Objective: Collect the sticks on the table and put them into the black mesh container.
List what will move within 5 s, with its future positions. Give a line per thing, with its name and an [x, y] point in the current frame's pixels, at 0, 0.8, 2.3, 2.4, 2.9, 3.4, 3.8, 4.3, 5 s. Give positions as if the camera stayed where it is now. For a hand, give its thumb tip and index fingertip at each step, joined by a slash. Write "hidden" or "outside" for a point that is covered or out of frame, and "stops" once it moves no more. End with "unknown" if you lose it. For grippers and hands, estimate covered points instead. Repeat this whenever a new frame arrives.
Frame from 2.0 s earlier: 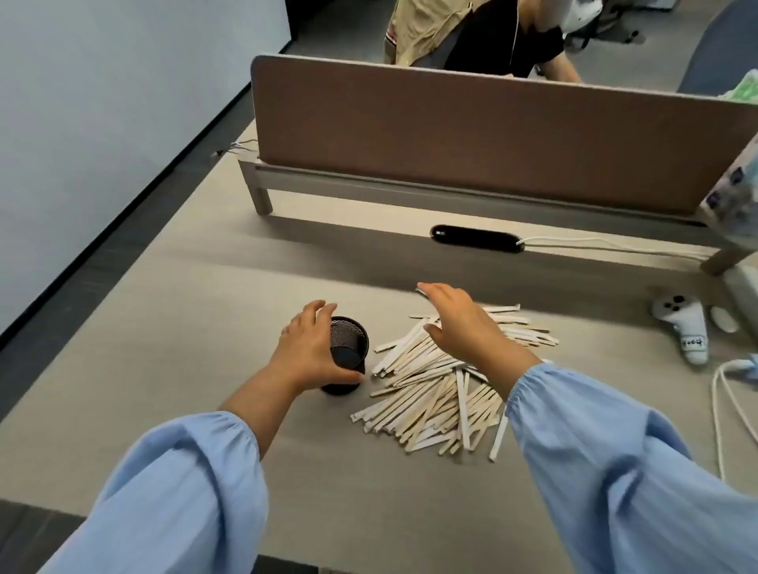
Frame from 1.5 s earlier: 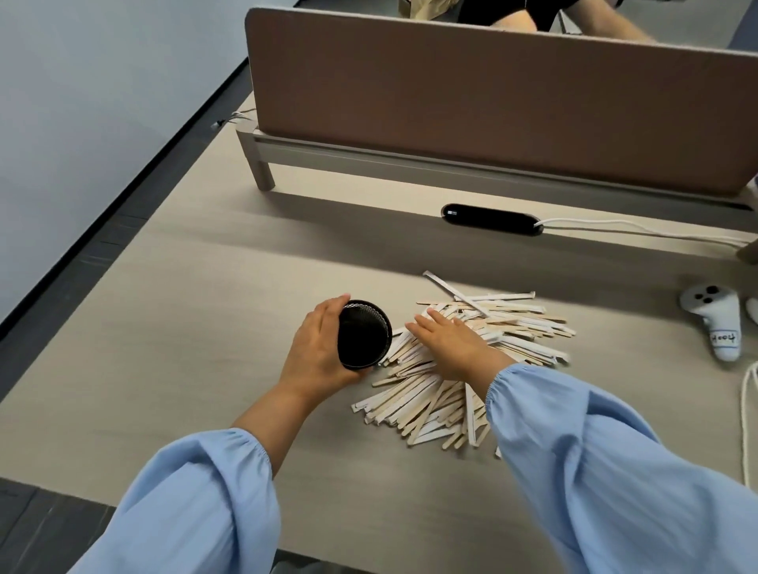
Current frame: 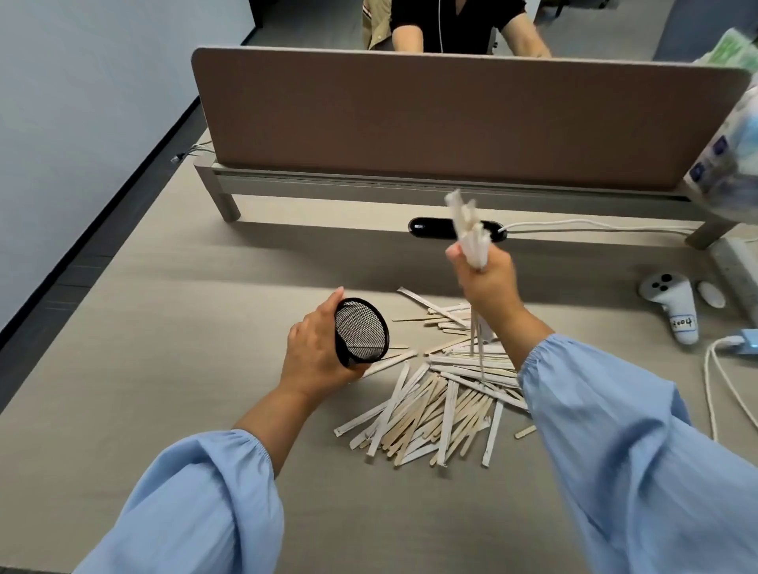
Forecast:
black mesh container: [358, 334] [407, 336] [410, 301] [410, 302] [411, 318] [403, 309] [398, 315] [388, 341] [385, 364]
bunch of wooden and paper-wrapped sticks: [474, 254] [490, 234] [450, 251] [440, 268] [415, 288] [413, 290] [409, 310] [413, 332] [414, 362]
left hand: [369, 364]/[339, 291] [433, 344]/[377, 276] [445, 327]/[393, 252] [441, 329]/[395, 255] [439, 336]/[405, 265] [424, 337]/[392, 263] [418, 342]/[390, 271] [405, 370]/[374, 298] [398, 398]/[383, 326]
right hand: [450, 248]/[451, 262] [465, 204]/[462, 214] [426, 236]/[421, 244] [417, 244]/[411, 254] [435, 234]/[420, 235] [428, 245]/[422, 234] [409, 265]/[406, 254] [462, 387]/[485, 405] [454, 414]/[492, 389]

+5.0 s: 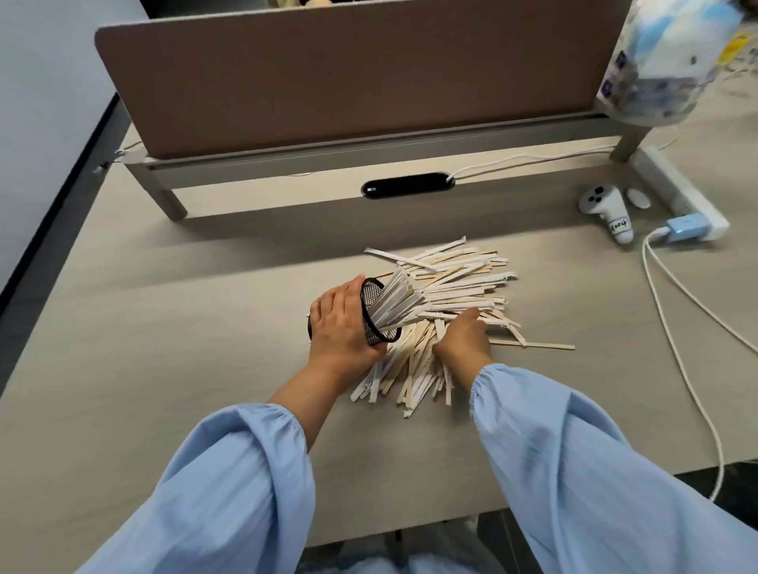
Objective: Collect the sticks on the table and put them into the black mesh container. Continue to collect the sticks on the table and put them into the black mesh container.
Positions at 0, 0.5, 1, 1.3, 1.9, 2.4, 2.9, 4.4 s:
black mesh container: [367, 311] [381, 309] [391, 307] [408, 302] [387, 293] [352, 287] [325, 290] [276, 303]
bunch of wooden and paper-wrapped sticks: [394, 301] [407, 299] [416, 296] hidden hidden hidden hidden hidden
bunch of wooden and paper-wrapped sticks: [447, 355] [472, 352] [496, 308] [489, 237] [409, 290] [386, 287] [347, 291] hidden
left hand: [386, 341]/[358, 276] [399, 337]/[374, 272] [412, 334]/[385, 268] [437, 329]/[402, 266] [408, 322]/[388, 255] [377, 313]/[340, 256] [355, 314]/[318, 255] [309, 313]/[256, 281]
right hand: [441, 349]/[471, 319] [456, 336]/[453, 338] [483, 277]/[468, 302] [480, 207]/[451, 244] [408, 248]/[407, 225] [413, 210]/[420, 184] [343, 247]/[347, 226] [394, 356]/[381, 342]

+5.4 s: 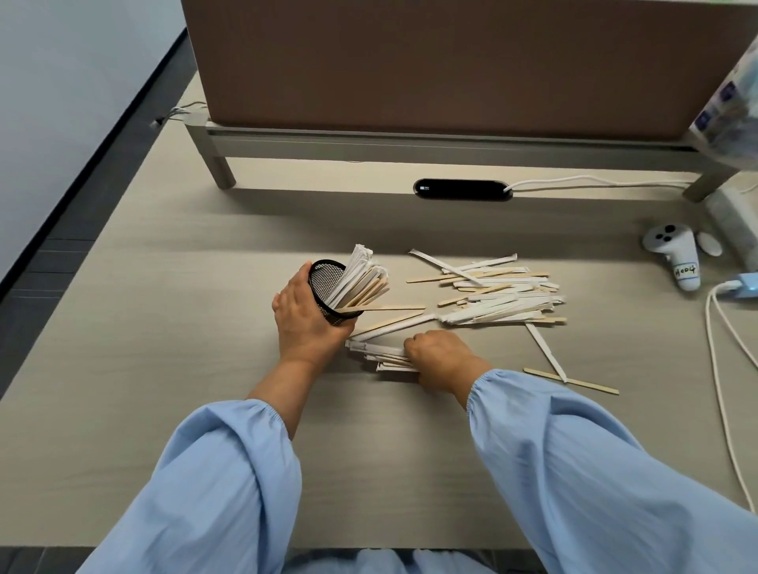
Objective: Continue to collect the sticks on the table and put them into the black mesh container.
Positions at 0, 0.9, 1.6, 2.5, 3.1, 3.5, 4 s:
black mesh container: [330, 292] [291, 288] [287, 289] [418, 282] [448, 273] [461, 275] [503, 286]
bunch of wooden and paper-wrapped sticks: [405, 359] [377, 316] [379, 308] [448, 251] [480, 271] hidden hidden
left hand: [360, 310]/[311, 268] [322, 305]/[273, 267] [319, 302]/[269, 266] [447, 300]/[409, 241] [475, 297]/[445, 238] [490, 293]/[448, 244] [533, 305]/[482, 256]
right hand: [423, 364]/[412, 351] [390, 315]/[381, 305] [384, 311]/[384, 302] [413, 244]/[418, 240] [487, 215]/[469, 216] [523, 240]/[509, 241] [556, 341]/[549, 332]

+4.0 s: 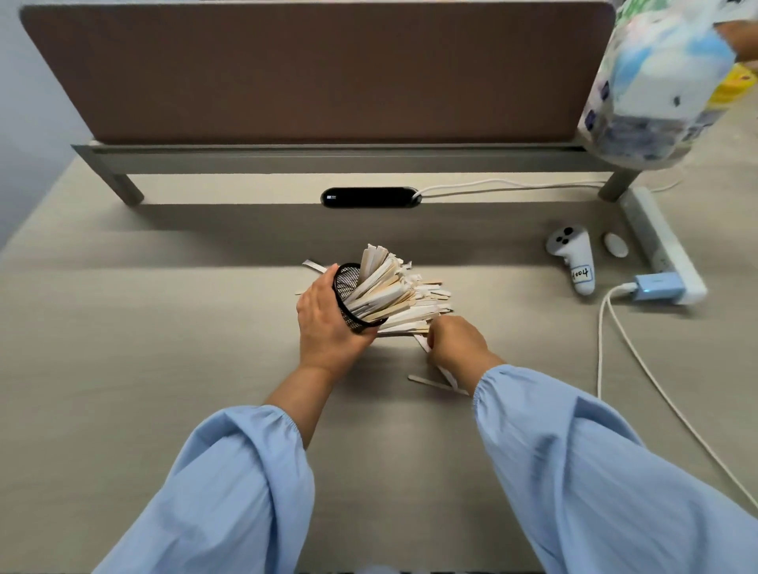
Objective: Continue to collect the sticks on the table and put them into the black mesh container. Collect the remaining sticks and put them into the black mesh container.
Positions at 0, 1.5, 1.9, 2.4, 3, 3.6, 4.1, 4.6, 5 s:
black mesh container: [352, 298] [357, 309] [345, 307] [344, 308] [315, 295] [283, 305] [285, 296] [299, 291] [287, 288]
bunch of wooden and paper-wrapped sticks: [409, 322] [409, 322] [409, 322] [409, 322] [409, 322] [384, 329] [385, 324] [395, 326] [393, 319]
left hand: [379, 318]/[335, 268] [387, 329]/[341, 280] [374, 328]/[329, 280] [376, 328]/[328, 280] [346, 312]/[295, 269] [314, 318]/[263, 281] [313, 312]/[267, 272] [325, 308]/[283, 266] [313, 303]/[269, 264]
right hand: [434, 352]/[432, 343] [424, 362]/[438, 348] [414, 353]/[431, 340] [430, 353]/[432, 347] [432, 331]/[425, 327] [357, 356]/[362, 343] [369, 313]/[368, 315] [405, 363]/[383, 312] [380, 316]/[364, 294]

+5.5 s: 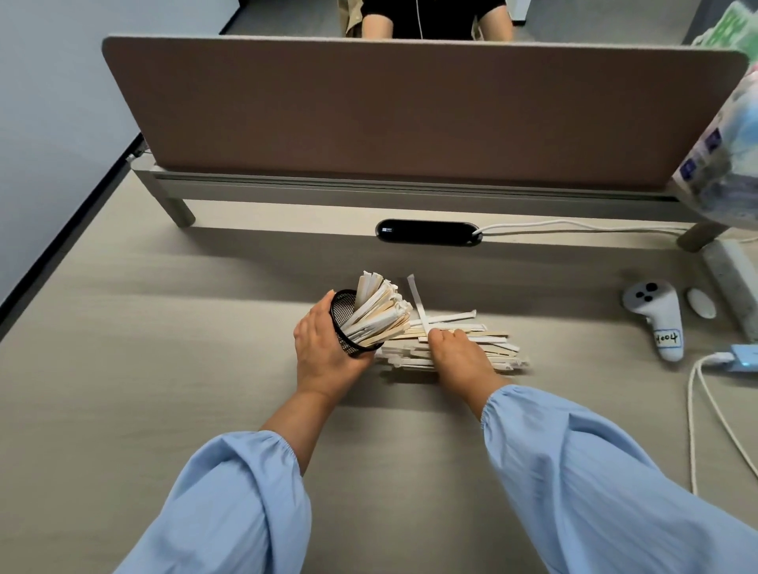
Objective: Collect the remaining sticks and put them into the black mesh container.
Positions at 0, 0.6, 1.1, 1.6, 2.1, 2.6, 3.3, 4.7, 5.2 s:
black mesh container: [351, 324] [357, 334] [398, 335] [382, 320] [389, 325] [352, 304] [344, 299] [341, 309] [353, 313]
bunch of wooden and paper-wrapped sticks: [450, 353] [490, 301] [438, 291] [408, 307] [409, 322] hidden hidden hidden hidden
bunch of wooden and paper-wrapped sticks: [447, 323] [447, 323] [447, 323] [447, 323] [447, 323] [447, 323] [439, 332] [435, 285] [467, 279]
left hand: [379, 343]/[331, 296] [383, 355]/[341, 304] [430, 363]/[384, 298] [413, 345]/[367, 283] [421, 350]/[386, 287] [382, 325]/[335, 274] [374, 317]/[322, 272] [369, 327]/[319, 281] [380, 332]/[332, 284]
right hand: [450, 355]/[435, 339] [461, 272]/[471, 286] [402, 269]/[403, 284] [437, 246]/[430, 220] [408, 269]/[411, 241] [466, 338]/[452, 308] [449, 321]/[432, 314] [435, 302]/[433, 301] [436, 257]/[448, 284]

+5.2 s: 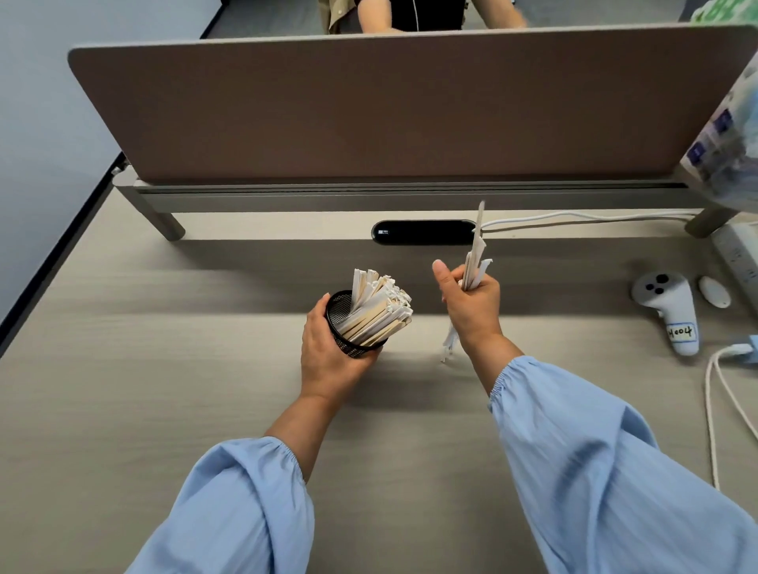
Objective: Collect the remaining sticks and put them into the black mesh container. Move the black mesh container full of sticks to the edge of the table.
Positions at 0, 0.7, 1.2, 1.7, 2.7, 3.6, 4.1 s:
black mesh container: [352, 325] [358, 327] [357, 327] [361, 337] [259, 376] [180, 262] [176, 258]
bunch of wooden and paper-wrapped sticks: [469, 281] [456, 320] [450, 319] [404, 306] hidden hidden hidden
left hand: [381, 343]/[328, 296] [387, 346]/[335, 298] [386, 348]/[333, 298] [393, 355]/[346, 301] [294, 374]/[235, 330] [170, 273]/[171, 249] [172, 275]/[167, 254]
right hand: [436, 262]/[450, 291] [434, 287]/[437, 316] [440, 283]/[437, 305] [412, 263]/[421, 279] [315, 398]/[297, 340] [179, 275]/[196, 251] [187, 272]/[206, 238]

